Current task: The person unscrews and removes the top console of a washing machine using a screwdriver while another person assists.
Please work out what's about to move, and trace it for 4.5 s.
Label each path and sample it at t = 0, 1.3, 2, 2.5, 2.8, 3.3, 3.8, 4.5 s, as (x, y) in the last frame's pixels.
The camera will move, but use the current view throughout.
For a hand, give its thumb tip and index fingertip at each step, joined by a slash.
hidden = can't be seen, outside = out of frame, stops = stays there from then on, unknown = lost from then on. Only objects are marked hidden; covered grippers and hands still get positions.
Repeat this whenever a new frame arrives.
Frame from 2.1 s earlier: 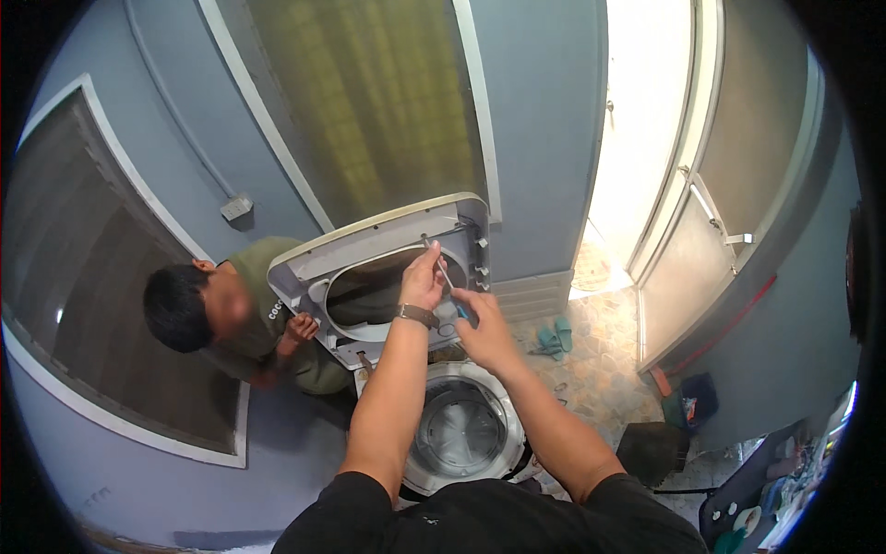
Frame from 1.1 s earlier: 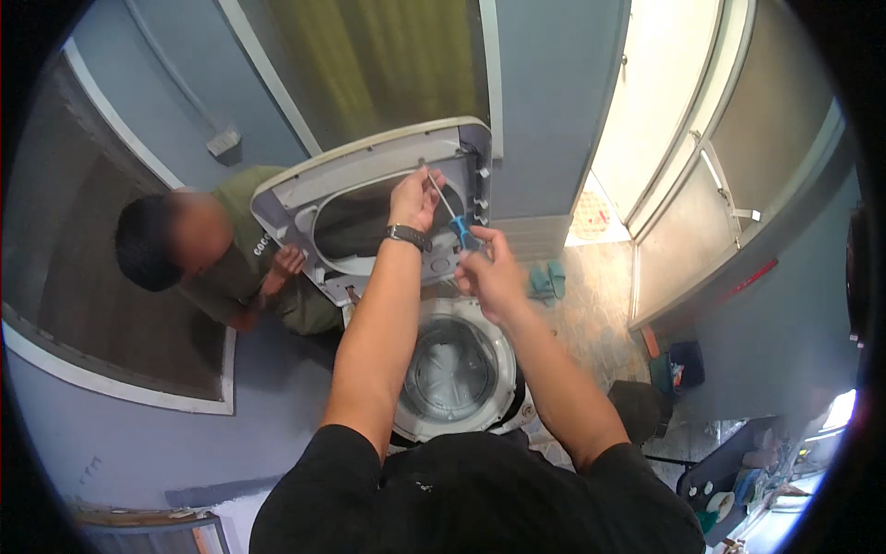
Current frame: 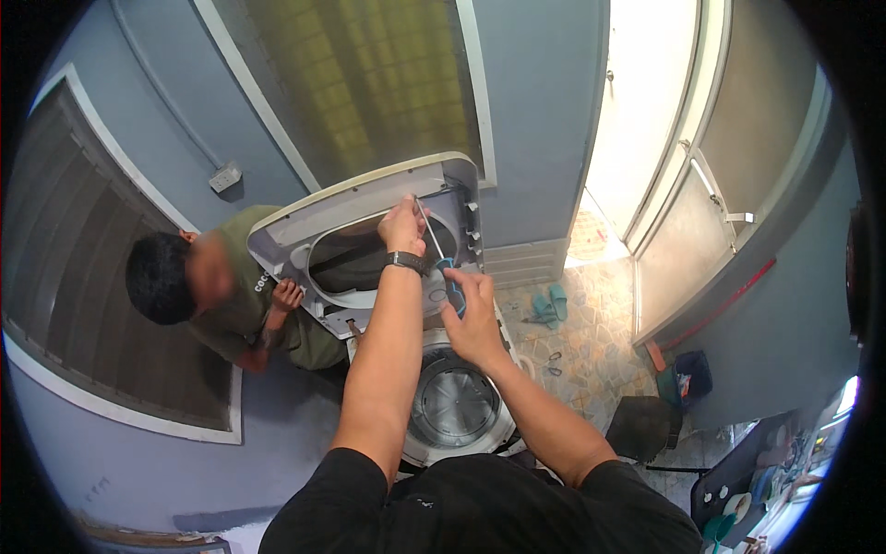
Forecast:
blue and black screwdriver: (444, 263) hidden (480, 268) (469, 261) (469, 262) (470, 253) (457, 255) (466, 249)
left hand: (408, 194)/(413, 199) (399, 192)/(410, 202) (418, 222)/(427, 223) (450, 206)/(458, 207) (450, 206)/(459, 207) (411, 185)/(411, 188) (400, 142)/(381, 163) (404, 147)/(389, 165)

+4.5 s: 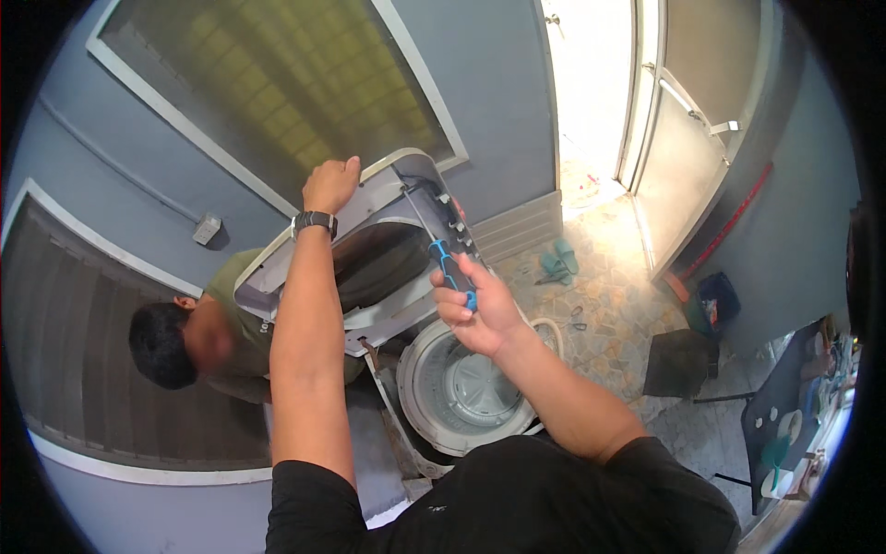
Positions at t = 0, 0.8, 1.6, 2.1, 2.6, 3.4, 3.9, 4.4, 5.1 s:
blue and black screwdriver: (438, 247) (437, 230) (440, 238) (438, 239) (439, 233) (443, 240) (448, 239) (450, 245) (477, 246)
left hand: (354, 159)/(347, 179) (332, 145)/(345, 160) (304, 149)/(322, 154) (407, 207)/(414, 210) (415, 190)/(425, 191) (410, 181)/(414, 185) stops
right hand: (460, 259)/(447, 257) (450, 262)/(449, 246) (454, 269)/(449, 243) (452, 259)/(449, 235) (458, 259)/(463, 239) (463, 286)/(456, 250) (465, 278)/(465, 249) (477, 287)/(454, 268) (506, 291)/(485, 272)

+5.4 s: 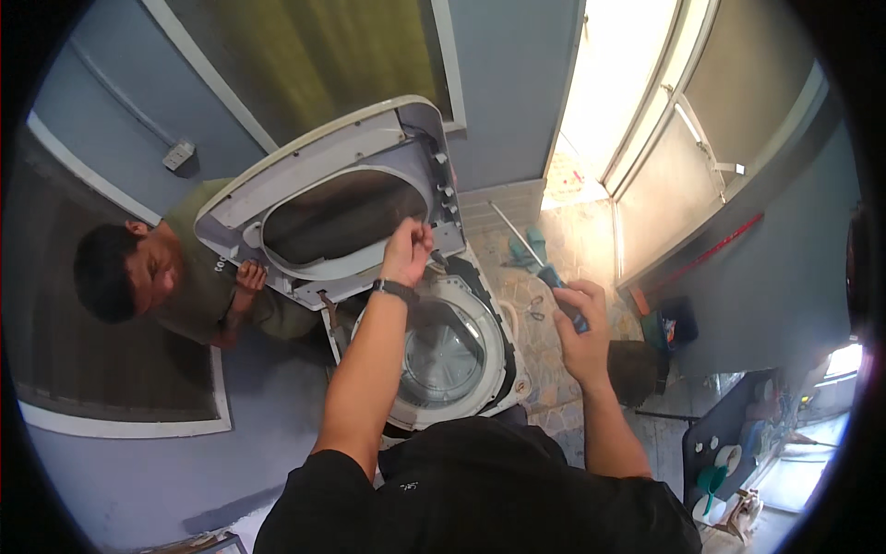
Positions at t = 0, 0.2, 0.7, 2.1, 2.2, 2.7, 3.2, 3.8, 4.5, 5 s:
blue and black screwdriver: (545, 273) (563, 315) (568, 364) (329, 250) (327, 246) (324, 238) (323, 234) (318, 222) (321, 231) (323, 235)
left hand: (418, 222)/(415, 232) (438, 295)/(434, 301) (454, 289)/(457, 286) (313, 170)/(330, 165) (314, 165)/(332, 160) (316, 158)/(332, 151) (314, 159)/(326, 156) (313, 160)/(300, 142) (307, 158)/(294, 151) (301, 165)/(302, 151)
right hand: (560, 315)/(560, 294) (574, 350)/(575, 331) (575, 392)/(577, 375) (338, 292)/(348, 256) (336, 285)/(347, 250) (330, 270)/(342, 234) (330, 265)/(343, 233) (327, 262)/(325, 230) (327, 248)/(336, 239) (324, 235)/(325, 235)

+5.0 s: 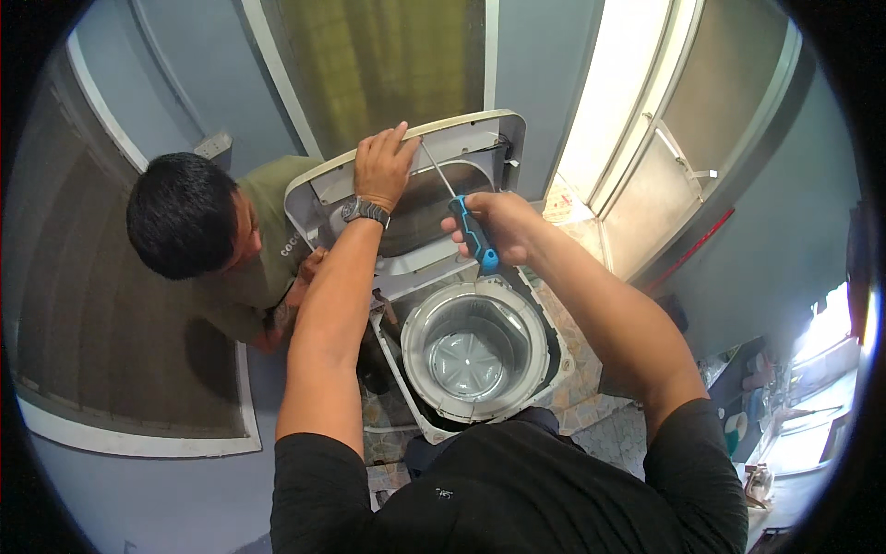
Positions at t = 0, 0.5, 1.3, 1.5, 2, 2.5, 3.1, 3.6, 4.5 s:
blue and black screwdriver: (457, 205) (458, 201) (456, 197) (454, 204) (439, 212) (433, 214) (432, 215) (481, 234) (587, 347)
left hand: (411, 151)/(418, 138) (419, 150)/(417, 138) (419, 151)/(415, 140) (417, 151)/(413, 140) (415, 153)/(410, 142) (414, 153)/(409, 144) (416, 153)/(409, 144) (412, 146)/(407, 141) (390, 148)/(385, 152)
right hand: (462, 203)/(454, 207) (455, 189)/(449, 203) (444, 174)/(441, 182) (437, 174)/(436, 184) (424, 176)/(421, 182) (419, 173)/(414, 180) (415, 173)/(410, 178) (459, 191)/(461, 197) (580, 320)/(584, 322)

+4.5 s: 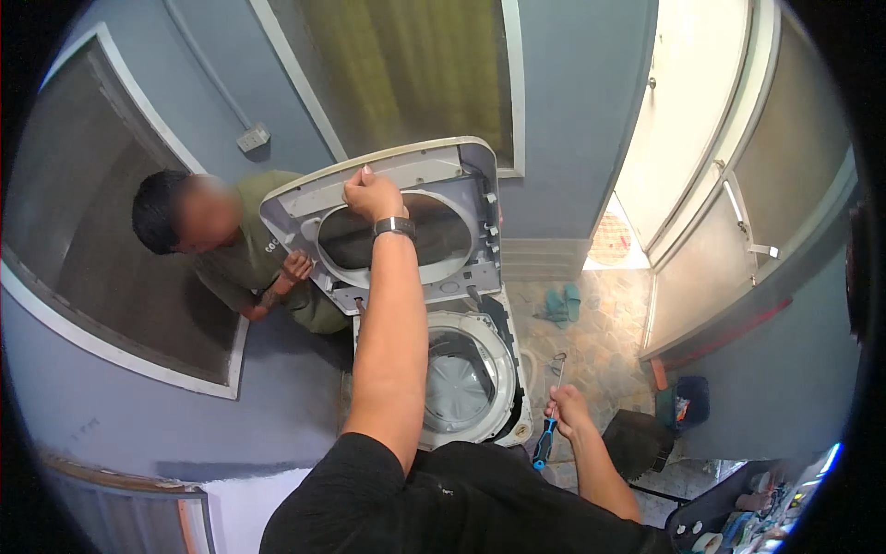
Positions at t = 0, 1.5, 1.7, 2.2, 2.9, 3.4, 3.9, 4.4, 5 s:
blue and black screwdriver: (550, 420) (543, 417) (542, 417) (539, 421) (541, 446) (530, 409) (447, 247) (443, 239) (440, 238)
left hand: (366, 169)/(364, 172) (372, 168)/(360, 176) (371, 171)/(361, 173) (369, 171)/(359, 174) (484, 328)/(478, 329) (479, 318)/(479, 313) (442, 168)/(427, 137) (448, 169)/(426, 146) (447, 166)/(426, 151)
right hand: (553, 389)/(558, 392) (543, 380)/(549, 384) (542, 381)/(548, 386) (538, 385)/(543, 390) (536, 432)/(536, 432) (524, 416)/(527, 396) (442, 265)/(452, 231) (439, 248)/(444, 223) (441, 243)/(442, 224)

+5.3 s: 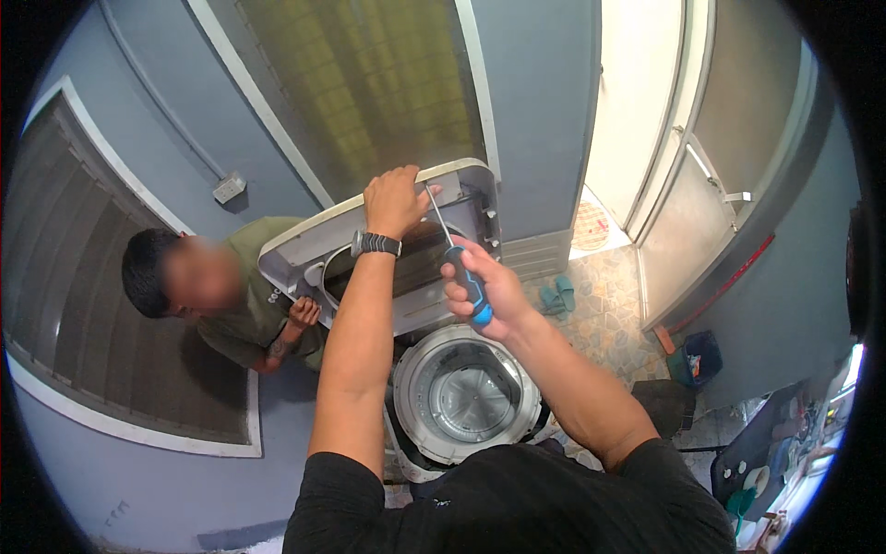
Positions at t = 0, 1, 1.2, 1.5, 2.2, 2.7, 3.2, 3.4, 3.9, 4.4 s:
blue and black screwdriver: (453, 252) (457, 249) (451, 251) (448, 246) (451, 243) (460, 244) (462, 246) (472, 240) (467, 239) (471, 245)
left hand: (440, 190)/(415, 174) (426, 204)/(433, 190) (428, 204)/(432, 190) (432, 203)/(430, 188) (432, 200)/(427, 191) (421, 200)/(425, 185) (417, 201)/(427, 183) (422, 206)/(428, 183) (414, 200)/(430, 180) (427, 198)/(432, 180)
right hand: (462, 256)/(450, 241) (461, 284)/(473, 240) (471, 312)/(458, 277) (449, 309)/(452, 268) (455, 302)/(444, 285) (465, 293)/(459, 269) (475, 296)/(469, 265) (480, 293)/(485, 256) (479, 297)/(470, 279) (492, 289)/(476, 281)

